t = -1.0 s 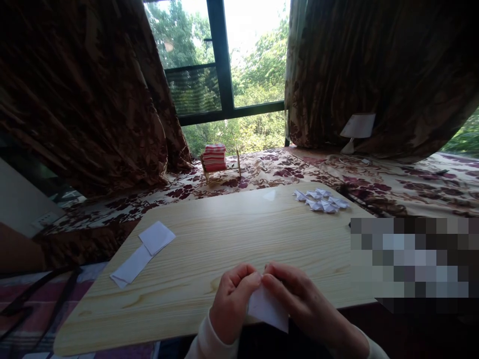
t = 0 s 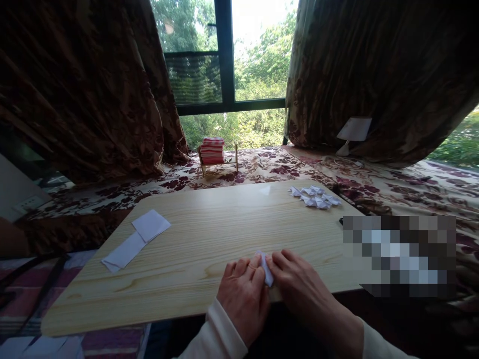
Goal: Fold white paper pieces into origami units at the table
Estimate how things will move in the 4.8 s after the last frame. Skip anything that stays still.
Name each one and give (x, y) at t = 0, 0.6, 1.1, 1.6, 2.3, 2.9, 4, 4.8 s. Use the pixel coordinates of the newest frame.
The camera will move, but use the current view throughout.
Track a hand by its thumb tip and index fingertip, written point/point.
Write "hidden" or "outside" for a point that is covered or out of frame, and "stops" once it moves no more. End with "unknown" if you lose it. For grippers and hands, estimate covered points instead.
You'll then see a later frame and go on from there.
white folded origami paper: (266, 271) (266, 273) (263, 269) (259, 266) (266, 271) (261, 269) (255, 290) (256, 289)
left hand: (265, 285)/(272, 271) (264, 288)/(269, 275) (253, 300)/(256, 268) (260, 300)/(258, 268) (255, 298)/(256, 266) (254, 280)/(262, 281) (242, 298)/(255, 296) (241, 316)/(249, 298)
right hand: (275, 274)/(264, 270) (290, 279)/(271, 269) (287, 282)/(269, 272) (264, 268)/(253, 255) (292, 266)/(279, 255) (271, 280)/(271, 285) (270, 288)/(265, 280) (273, 293)/(267, 284)

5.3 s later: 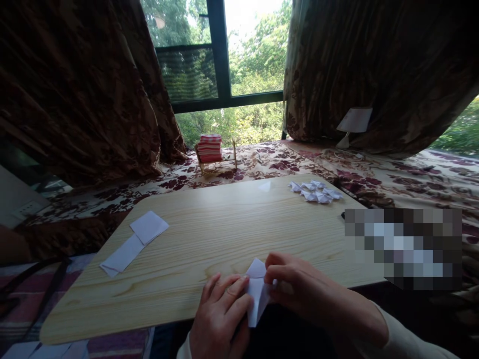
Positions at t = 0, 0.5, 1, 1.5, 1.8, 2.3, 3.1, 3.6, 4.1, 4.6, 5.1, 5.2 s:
white folded origami paper: (257, 291) (262, 289) (260, 295) (263, 294) (259, 281) (257, 292) (256, 293) (256, 294) (261, 291) (259, 293) stops
left hand: (242, 314)/(256, 302) (242, 312)/(262, 301) (240, 315)/(259, 300) (252, 272)/(254, 266) (248, 258)/(250, 269) (242, 264)/(248, 261) (242, 259)/(240, 271) (241, 261)/(243, 264) (245, 257)/(248, 264) (249, 260)/(254, 263) (247, 269)/(247, 271) (247, 269)/(247, 275)
right hand: (275, 290)/(271, 296) (274, 291)/(264, 278) (260, 265)/(258, 272) (266, 262)/(266, 271) (265, 265)/(267, 270) (270, 269)/(271, 277) (265, 267)/(271, 277) (262, 264)/(272, 276) (261, 262)/(268, 273) (263, 263)/(269, 273) (264, 265)/(264, 271) (264, 266)/(263, 271)

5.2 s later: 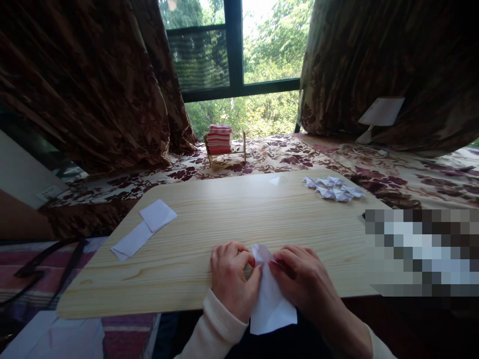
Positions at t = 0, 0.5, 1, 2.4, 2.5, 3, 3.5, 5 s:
white folded origami paper: (269, 293) (270, 297) (276, 307) (275, 303) (274, 302) (274, 302) (273, 303) (276, 297)
left hand: (255, 265)/(255, 271) (258, 269)/(263, 277) (267, 285)/(270, 276) (269, 287)/(279, 281) (269, 287)/(280, 281) (268, 288)/(282, 281) (266, 291)/(277, 283) (275, 311)/(278, 290)
right hand: (274, 263)/(273, 268) (276, 267)/(272, 272) (278, 277)/(270, 276) (292, 287)/(282, 289) (290, 283)/(280, 285) (277, 274)/(272, 272) (289, 287)/(275, 290) (275, 271)/(260, 275)

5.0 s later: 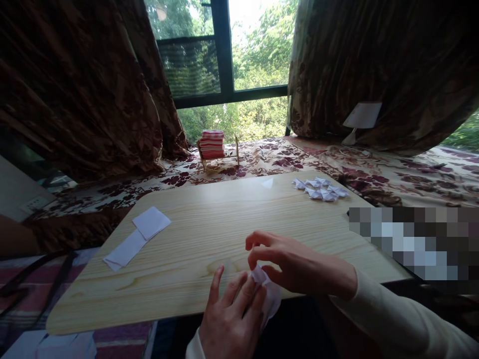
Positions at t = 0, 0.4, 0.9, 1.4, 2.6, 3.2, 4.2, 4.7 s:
white folded origami paper: (269, 295) (271, 296) (272, 296) (268, 295) (274, 304) (275, 304) (275, 297) (265, 299)
left hand: (267, 309)/(270, 289) (270, 308)/(272, 286) (270, 305)/(270, 280) (268, 304)/(270, 283) (268, 299)/(269, 279) (271, 302)/(269, 279) (267, 301)/(270, 277) (249, 274)/(259, 263)
right hand: (267, 271)/(253, 275) (263, 270)/(258, 282) (261, 267)/(259, 281) (282, 294)/(267, 287) (263, 269)/(255, 274) (256, 270)/(269, 273) (271, 254)/(263, 261) (277, 274)/(267, 283)

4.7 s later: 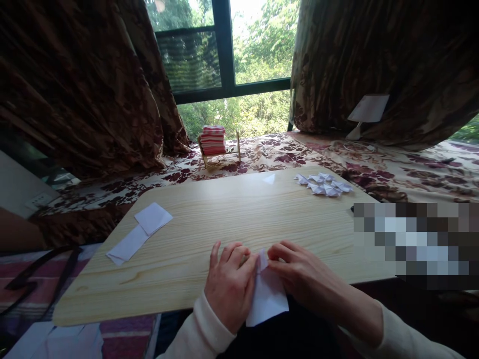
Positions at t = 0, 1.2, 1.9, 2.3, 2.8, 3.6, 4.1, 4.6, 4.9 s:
white folded origami paper: (266, 293) (261, 291) (270, 286) (270, 286) (270, 285) (268, 285) (268, 287) (269, 283) (270, 282)
left hand: (250, 269)/(259, 258) (249, 282)/(259, 264) (273, 303)/(266, 270) (276, 304)/(267, 270) (275, 302)/(266, 269) (271, 302)/(266, 272) (261, 297)/(263, 274) (270, 296)/(265, 267) (271, 291)/(264, 266)
right hand: (278, 269)/(268, 277) (278, 278)/(260, 274) (275, 270)/(257, 267) (273, 267)/(261, 269) (274, 266)/(258, 265) (265, 272)/(253, 268) (260, 274)/(252, 271) (272, 274)/(253, 267) (272, 274)/(254, 266)

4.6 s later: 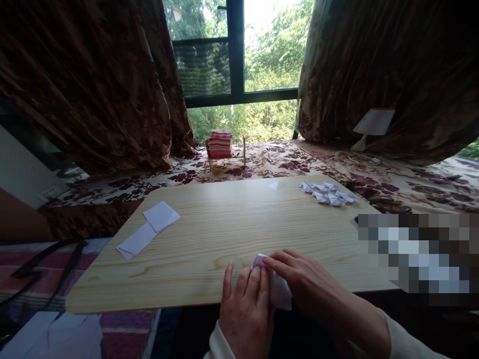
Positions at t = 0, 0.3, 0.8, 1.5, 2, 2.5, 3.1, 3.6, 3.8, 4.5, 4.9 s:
white folded origami paper: (275, 285) (275, 284) (274, 286) (272, 282) (271, 284) (269, 291) stops
left hand: (276, 297)/(271, 270) (277, 293)/(270, 268) (276, 297)/(271, 275) (268, 294)/(271, 270) (269, 294)/(269, 276) (260, 289)/(264, 279) (255, 259)/(264, 255) (260, 257)/(264, 263) (261, 259)/(264, 264) stops
right hand: (277, 276)/(259, 269) (277, 277)/(260, 268) (274, 277)/(265, 275) (274, 278)/(264, 267) (269, 276)/(262, 273) (283, 292)/(265, 275) (285, 290)/(267, 272) (285, 291)/(266, 273) (285, 291)/(266, 272) (286, 289)/(265, 270) (295, 286)/(266, 263)

